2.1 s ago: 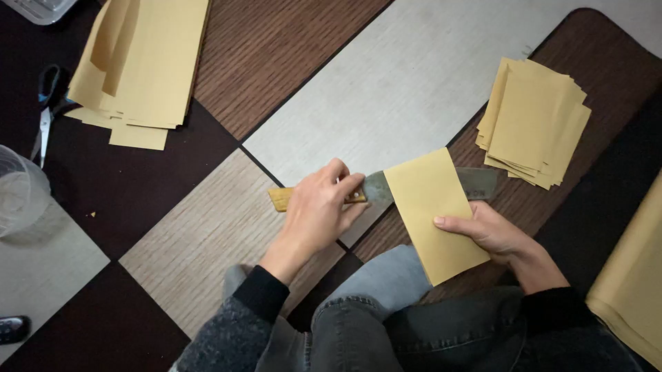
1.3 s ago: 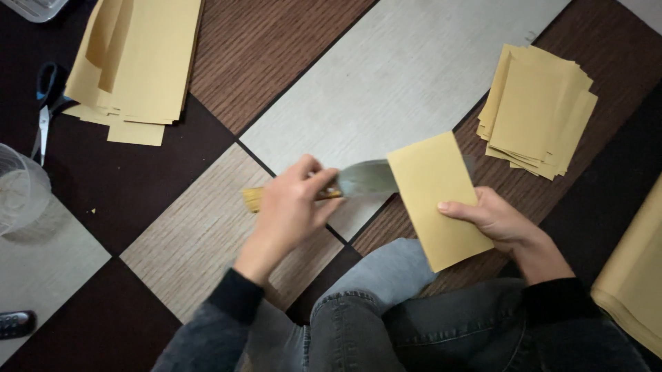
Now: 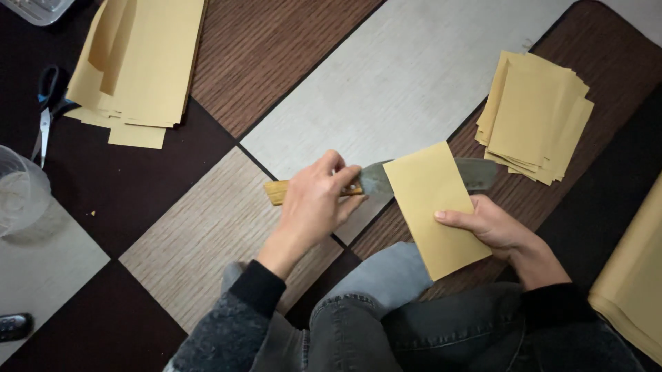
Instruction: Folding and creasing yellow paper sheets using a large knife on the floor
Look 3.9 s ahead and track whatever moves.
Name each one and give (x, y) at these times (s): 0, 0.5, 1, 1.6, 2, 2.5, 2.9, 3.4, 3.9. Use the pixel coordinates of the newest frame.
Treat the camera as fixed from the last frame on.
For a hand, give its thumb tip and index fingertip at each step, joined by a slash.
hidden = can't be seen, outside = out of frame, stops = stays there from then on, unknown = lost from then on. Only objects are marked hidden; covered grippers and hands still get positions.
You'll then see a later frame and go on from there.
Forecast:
large knife with wooden handle: (379, 181) (329, 178) (381, 181) (335, 176) (380, 183) (344, 173) (349, 176) (370, 180) (330, 174)
left hand: (360, 202)/(358, 175) (308, 201)/(304, 173) (365, 201)/(363, 173) (315, 198)/(311, 171) (364, 203)/(362, 174) (325, 195)/(321, 167) (329, 197)/(326, 170) (352, 200)/(350, 173) (311, 197)/(308, 169)

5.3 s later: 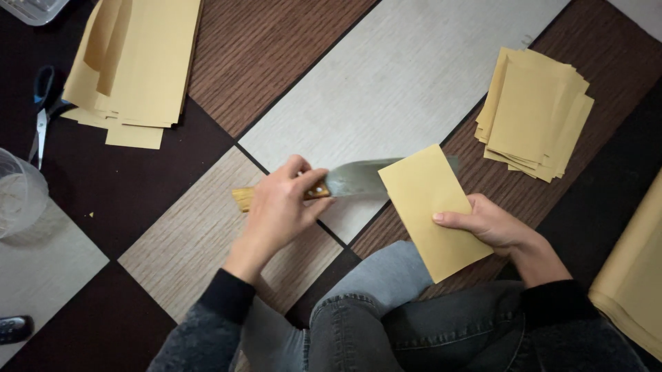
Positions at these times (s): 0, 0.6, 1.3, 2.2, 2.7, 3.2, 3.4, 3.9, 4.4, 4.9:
large knife with wooden handle: (346, 181) (368, 177) (358, 185) (336, 176) (369, 186) (357, 175) (335, 172) (368, 187) (362, 175) (341, 174)
left hand: (328, 203)/(325, 175) (350, 199)/(347, 171) (337, 206)/(335, 180) (317, 198)/(313, 170) (356, 206)/(354, 178) (338, 199)/(335, 169) (317, 195)/(313, 166) (356, 206)/(354, 177) (345, 198)/(341, 169) (325, 196)/(320, 169)

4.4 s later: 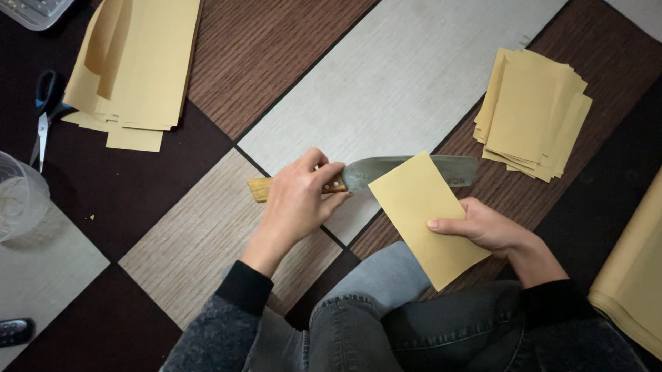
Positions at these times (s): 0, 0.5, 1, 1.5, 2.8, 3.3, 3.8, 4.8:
large knife with wooden handle: (361, 176) (340, 175) (365, 187) (358, 175) (340, 165) (312, 158) (285, 154) (287, 149)
small folded yellow paper: (429, 220) (429, 220) (429, 222) (429, 221) (427, 223) (427, 215) (425, 204) (400, 151)
left hand: (344, 198)/(340, 170) (323, 196)/(318, 169) (353, 207)/(351, 178) (338, 197)/(335, 169) (324, 185)/(319, 160) (299, 183)/(290, 158) (287, 176)/(270, 147) (370, 167)/(364, 170)
right hand: (430, 228)/(441, 232) (431, 228)/(443, 234) (429, 230)/(441, 233) (431, 229)/(443, 234) (428, 233)/(439, 238) (426, 224)/(435, 230) (426, 214)/(428, 218) (425, 202)/(421, 199)

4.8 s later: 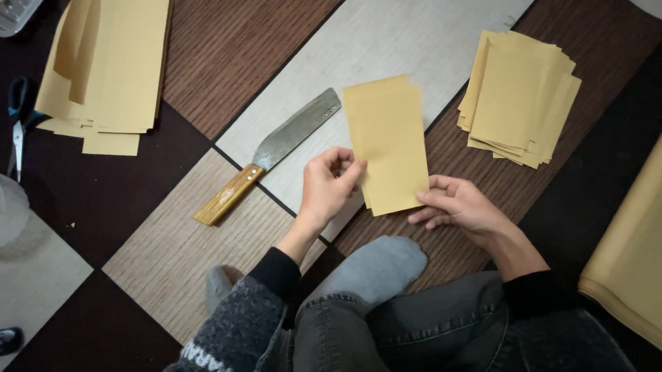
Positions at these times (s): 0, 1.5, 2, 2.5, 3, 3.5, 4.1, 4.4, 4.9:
small folded yellow paper: (388, 145) (521, 119) (515, 108) stops
long yellow paper strip: (136, 60) (136, 60) (136, 60) (135, 33) (156, 31) (213, 44) (281, 85) (320, 101) (354, 124)
left hand: (362, 162)/(356, 165) (349, 173)/(353, 173) (236, 135)/(233, 121) (173, 126)/(152, 102) (168, 122)/(168, 126) (288, 141)/(273, 150) (387, 164)/(386, 165) (387, 181)/(388, 198) (331, 118)/(342, 119)
right hand: (420, 196)/(417, 193) (521, 170)/(539, 169) (417, 156)/(426, 140) (415, 162)/(418, 152) (408, 170)/(410, 161) (386, 180)/(392, 159) (408, 178)/(404, 183) (451, 169)/(445, 176) (514, 194)/(502, 205)

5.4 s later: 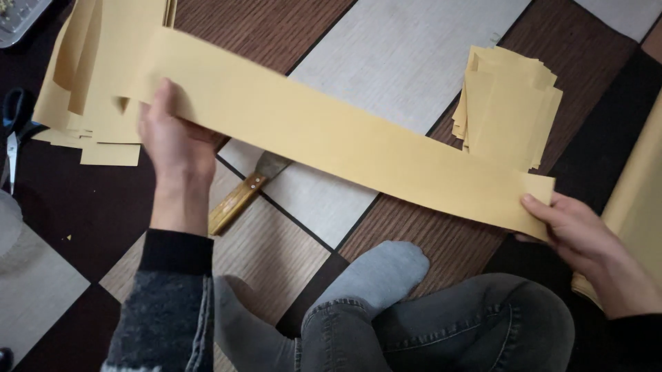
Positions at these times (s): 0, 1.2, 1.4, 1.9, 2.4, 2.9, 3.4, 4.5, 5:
long yellow paper strip: (326, 134) (363, 180) stops
left hand: (166, 85)/(162, 70) (387, 208)/(394, 179) (388, 208)/(393, 183) stops
right hand: (529, 199)/(515, 206) (466, 200)/(462, 198) (469, 194)/(461, 198) (461, 202)/(461, 205) stops

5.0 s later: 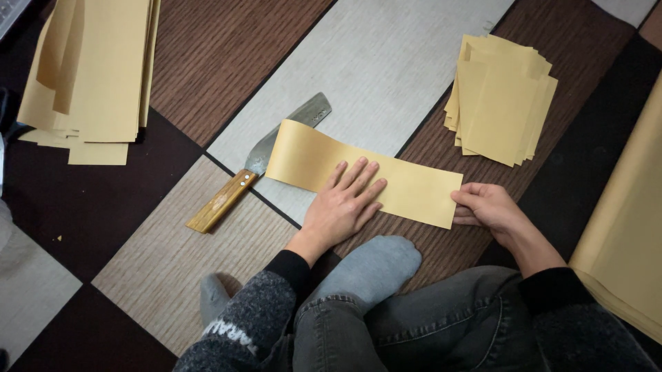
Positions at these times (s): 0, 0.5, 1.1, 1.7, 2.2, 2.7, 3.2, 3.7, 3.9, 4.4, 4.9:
long yellow paper strip: (355, 177) (355, 176) (387, 188) (412, 195) (413, 194) (414, 195) (416, 193) (415, 195) (420, 197) (445, 208) (450, 201)
left hand: (381, 205)/(386, 179) (382, 205)/(385, 180) (397, 214)/(401, 181) (359, 202)/(364, 165) (342, 197)/(341, 159) (341, 194)/(338, 155) (341, 192)/(337, 153) (337, 192)/(337, 154) (348, 196)/(341, 157) (370, 209)/(365, 170) (369, 209)/(366, 171)
right hand: (455, 196)/(454, 198) (454, 197)/(455, 199) (481, 204)/(478, 209) (505, 214)/(501, 219) (505, 216)/(500, 221) (506, 216)/(501, 221) (508, 215)/(505, 221) (508, 216)/(504, 222) (513, 217)/(510, 225) (529, 210)/(546, 216) (396, 208)/(387, 179)

